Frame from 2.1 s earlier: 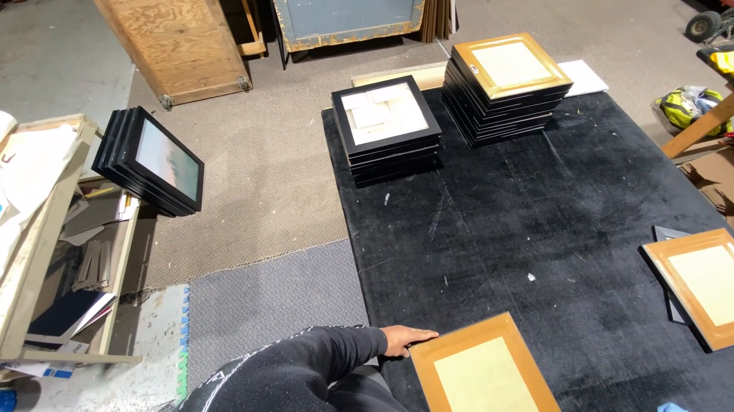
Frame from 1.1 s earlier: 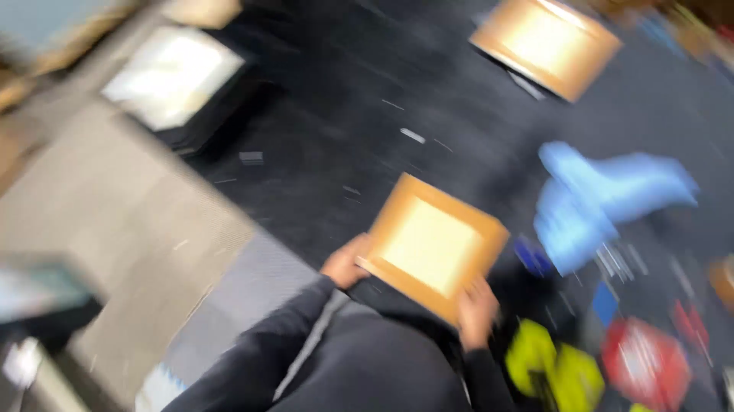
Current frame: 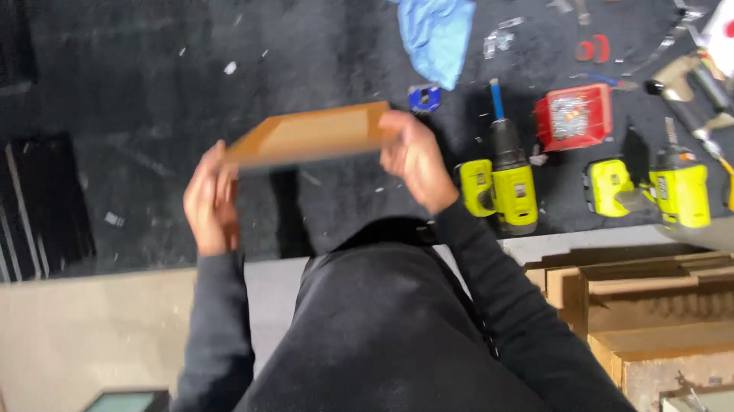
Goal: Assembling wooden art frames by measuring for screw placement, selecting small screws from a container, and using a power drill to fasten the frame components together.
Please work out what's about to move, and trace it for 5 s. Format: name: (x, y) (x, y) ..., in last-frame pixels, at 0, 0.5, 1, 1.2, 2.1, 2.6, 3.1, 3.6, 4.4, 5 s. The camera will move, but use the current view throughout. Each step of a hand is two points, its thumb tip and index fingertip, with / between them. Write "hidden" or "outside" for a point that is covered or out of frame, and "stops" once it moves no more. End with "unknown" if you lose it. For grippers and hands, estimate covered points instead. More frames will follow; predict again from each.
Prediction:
square black picture frame with brown taped back: (312, 135) (305, 87) (309, 125) (328, 157) stops
small blue tape measure: (424, 98) (424, 98) (424, 98) (424, 98) (334, 239) (317, 238) (301, 236) (286, 235) (284, 238) (301, 256)
left hand: (216, 173)/(218, 148) (195, 92)/(201, 74) (207, 143)/(223, 142) (272, 227)/(265, 207) (322, 236)/(330, 205) (293, 264)/(285, 264) (286, 254)/(288, 254) (283, 227)/(284, 237) (284, 225)/(285, 234) (303, 256)/(301, 264)
right hand: (403, 118)/(377, 120) (404, 64)/(392, 73) (402, 99)/(383, 103) (378, 154)/(374, 152) (304, 261)/(312, 225) (300, 256)/(298, 243) (297, 252)/(298, 240) (343, 217)/(350, 221) (343, 215)/(345, 216) (363, 262)/(362, 256)

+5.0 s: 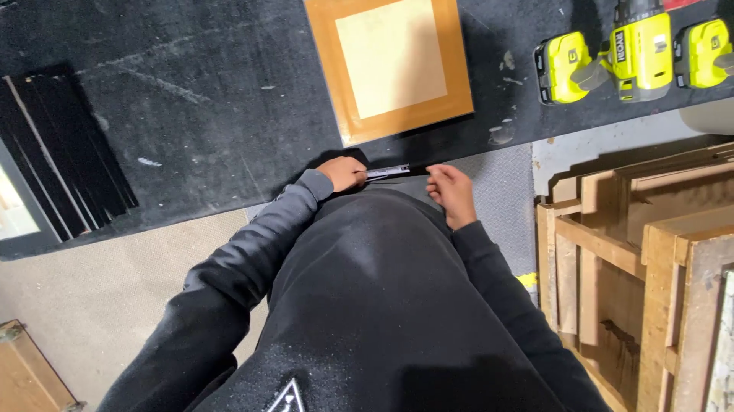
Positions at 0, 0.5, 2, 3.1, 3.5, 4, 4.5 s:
small blue tape measure: (357, 179) hidden outside stops
small silver metal hanger: hidden hidden outside (403, 132) (403, 132) (406, 132) hidden
left hand: (365, 175)/(362, 185) (451, 152)/(444, 163) outside (397, 138)/(395, 129) (398, 138)/(395, 130) (395, 137)/(394, 124) (426, 98)/(431, 90)
right hand: (435, 171)/(430, 166) (607, 132)/(606, 125) outside (414, 132)/(413, 125) (414, 131)/(413, 124) (425, 133)/(422, 119) (555, 140)/(574, 134)

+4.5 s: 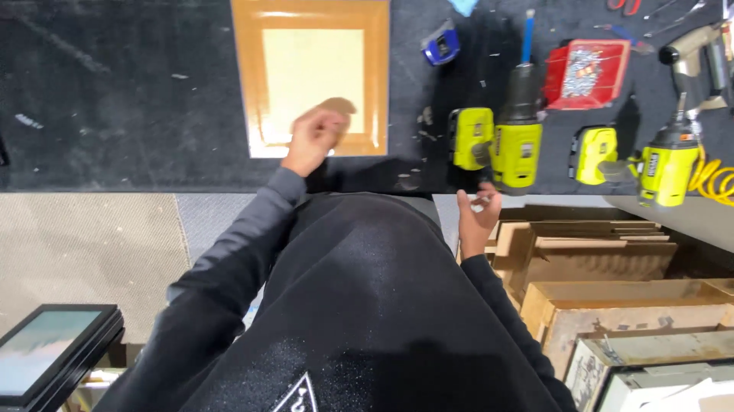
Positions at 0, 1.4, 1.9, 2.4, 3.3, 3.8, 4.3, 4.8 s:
lime green cordless drill with blue bit: (517, 145) (544, 154) (462, 209) (383, 246) (305, 214) (303, 203) (281, 203) (282, 199)
small screw: hidden (446, 86) (358, 137) (283, 182) hidden hidden hidden hidden
left hand: (340, 124)/(346, 118) (448, 83)/(453, 77) (352, 137)/(355, 126) (283, 186)/(285, 171) (313, 153)/(338, 139) (325, 152)/(344, 140) (322, 146)/(312, 117) (319, 146)/(313, 119)
right hand: (459, 194)/(477, 192) (487, 166)/(499, 156) (441, 220)/(441, 203) (390, 249)/(395, 229) (342, 198)/(364, 200) (336, 199)/(366, 181) (341, 205)/(338, 177) (339, 203)/(335, 172)

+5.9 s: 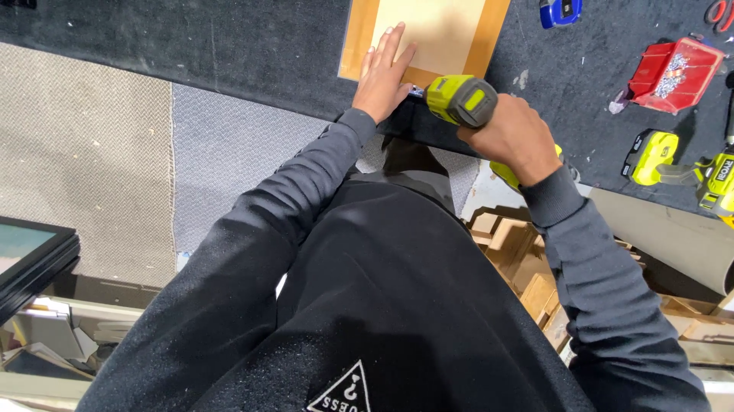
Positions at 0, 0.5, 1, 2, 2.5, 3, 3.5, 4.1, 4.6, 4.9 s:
lime green cordless drill with blue bit: (459, 100) (541, 122) (589, 228) (546, 197) (482, 187) (473, 152) (460, 112) (452, 103) stops
small screw: hidden hidden hidden (524, 106) (423, 96) hidden hidden hidden hidden hidden
left hand: (404, 84)/(415, 49) (405, 77)/(418, 46) (568, 62)/(581, 59) (524, 102)/(523, 93) (424, 95)/(423, 87) (405, 85)/(409, 81) (385, 85)/(410, 90) (388, 86)/(411, 90) (356, 48)/(373, 36) (348, 55)/(375, 31)
right hand: (468, 134)/(475, 121) (537, 157)/(545, 128) (569, 229)/(588, 220) (551, 210)/(560, 200) (474, 201)/(480, 196) (450, 178)/(471, 162) (441, 138)/(464, 132) (431, 131)/(457, 126) (444, 134)/(454, 106) (442, 135)/(454, 109)

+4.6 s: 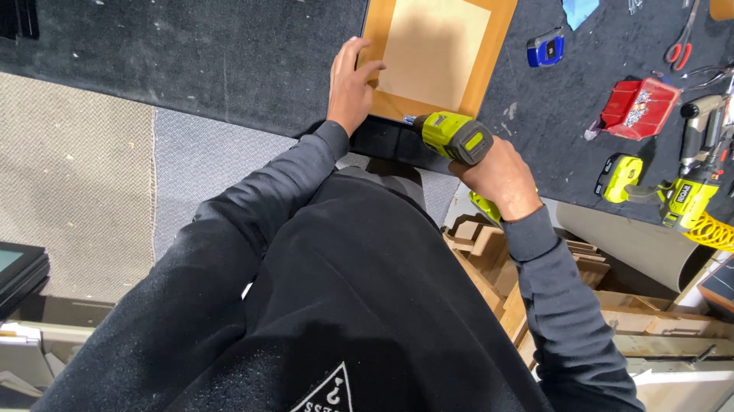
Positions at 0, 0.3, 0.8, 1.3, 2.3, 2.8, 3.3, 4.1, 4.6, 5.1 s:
square black picture frame with brown taped back: (434, 51) (434, 52) (432, 53) (433, 50) (432, 112) (541, 86) outside outside hidden outside
lime green cordless drill with blue bit: (453, 135) (452, 135) (447, 134) (447, 140) (651, 176) (636, 167) (641, 180) stops
small silver metal hanger: (409, 119) (409, 119) (409, 119) (409, 119) hidden hidden hidden hidden hidden outside
left hand: (364, 79)/(381, 70) (356, 86)/(383, 65) (355, 85)/(380, 63) (355, 82)/(380, 61) (407, 160)/(419, 149) (491, 52)/(503, 46) outside outside unknown
right hand: (455, 168)/(461, 141) (452, 168)/(461, 143) (450, 165)/(461, 143) (453, 162)/(463, 152) (589, 151)/(587, 145) (567, 151)/(575, 140) (524, 207)/(530, 200) outside unknown

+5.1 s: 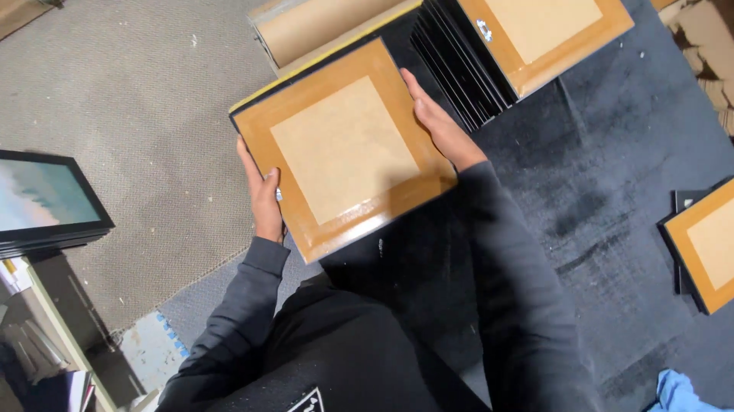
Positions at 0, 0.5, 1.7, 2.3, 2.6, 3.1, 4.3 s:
square black picture frame with brown taped back: (345, 150) (367, 132) (413, 210) hidden hidden hidden hidden
small silver metal hanger: (279, 195) (313, 178) (360, 255) hidden hidden hidden hidden
left hand: (272, 166)/(236, 141) (289, 161)/(249, 133) (456, 277)/(457, 267) (557, 305)/(575, 281) (555, 311)/(582, 287) outside/(537, 400) outside
right hand: (417, 99)/(407, 71) (411, 95)/(399, 75) (453, 369)/(480, 363) (485, 363)/(545, 373) (488, 371)/(540, 371) outside outside

